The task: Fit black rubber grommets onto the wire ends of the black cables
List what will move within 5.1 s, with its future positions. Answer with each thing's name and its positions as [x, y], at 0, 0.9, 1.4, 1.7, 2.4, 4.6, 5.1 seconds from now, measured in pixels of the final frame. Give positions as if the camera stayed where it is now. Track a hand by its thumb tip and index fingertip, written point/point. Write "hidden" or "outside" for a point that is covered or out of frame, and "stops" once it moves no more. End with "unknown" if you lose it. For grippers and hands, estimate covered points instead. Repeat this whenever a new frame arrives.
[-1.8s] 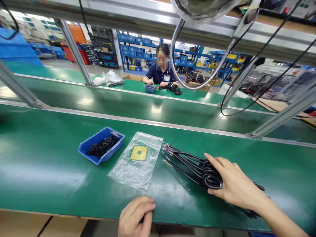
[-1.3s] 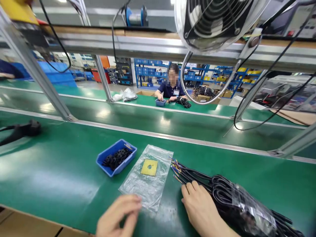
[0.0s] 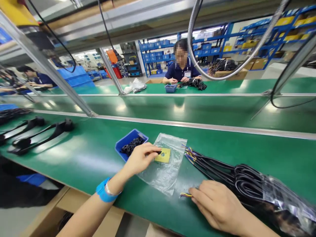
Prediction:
black cable with coloured wire ends: [191, 196] [197, 172] [193, 174] [193, 176] [192, 176] hidden hidden
black rubber grommet: [159, 152] [183, 166] [183, 169] [184, 170] [182, 173] hidden hidden
left hand: [156, 153]/[160, 151] [186, 171]/[187, 163] [184, 173]/[186, 164] [184, 173]/[186, 164] [184, 178]/[186, 166] unknown
right hand: [197, 199]/[190, 195] [201, 177]/[193, 169] [199, 178]/[190, 173] [199, 180]/[189, 173] [201, 180]/[191, 173] unknown

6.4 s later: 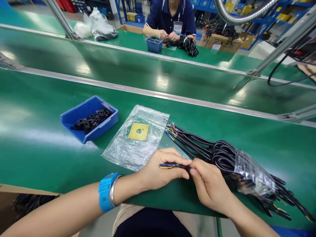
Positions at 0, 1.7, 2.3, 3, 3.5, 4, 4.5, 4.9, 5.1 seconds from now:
black cable with coloured wire ends: [188, 168] [168, 179] stops
black cable with coloured wire ends: hidden [167, 162] [170, 166] [170, 163] [169, 163] [189, 156] [181, 154] [180, 157] [179, 161]
black rubber grommet: [188, 169] [174, 178] stops
black rubber grommet: hidden hidden [107, 113] [145, 129] [144, 135] [171, 145] [169, 150] [169, 153] [172, 157]
left hand: [190, 177]/[192, 163] [83, 125]/[88, 123] [106, 115]/[110, 112] [145, 128]/[140, 130] [141, 137]/[140, 140] [171, 148]/[168, 141] [169, 157]/[171, 144] [169, 161]/[170, 149] [173, 166]/[171, 152]
right hand: [191, 171]/[191, 179] [170, 165]/[175, 167] [170, 166]/[171, 169] [173, 164]/[170, 166] [173, 164]/[168, 167] [185, 157]/[182, 148] [182, 155]/[176, 152] [183, 159]/[175, 157] [182, 160]/[175, 156]

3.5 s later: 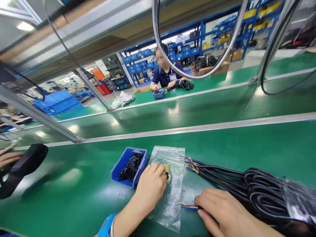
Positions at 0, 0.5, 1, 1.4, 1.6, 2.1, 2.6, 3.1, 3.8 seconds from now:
black cable with coloured wire ends: [198, 207] [212, 196] [204, 195] [204, 199] [204, 205] [203, 200] [210, 199] [202, 200] [201, 201]
black rubber grommet: [167, 175] [191, 185] [190, 192] [192, 195] [196, 201] [195, 197] [191, 189] [192, 195] [192, 198]
left hand: [165, 179]/[165, 182] [191, 189]/[187, 181] [192, 200]/[191, 185] [193, 206]/[192, 189] [198, 212]/[193, 193] [198, 206]/[194, 190] [192, 195]/[191, 182] [194, 205]/[191, 190] [192, 206]/[189, 191]
right hand: [204, 209]/[199, 214] [209, 199]/[201, 188] [205, 196]/[198, 193] [207, 201]/[199, 200] [207, 202]/[199, 198] [206, 200]/[200, 197] [204, 202]/[197, 191] [205, 203]/[197, 202] [207, 204]/[197, 202]

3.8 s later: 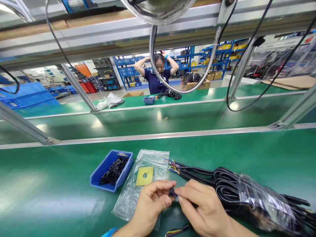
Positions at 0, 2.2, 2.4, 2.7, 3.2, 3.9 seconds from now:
black cable with coloured wire ends: [179, 194] hidden [184, 202] [185, 194] [186, 196] [186, 200]
black rubber grommet: [172, 192] hidden [186, 202] [182, 192] [187, 195] [187, 199]

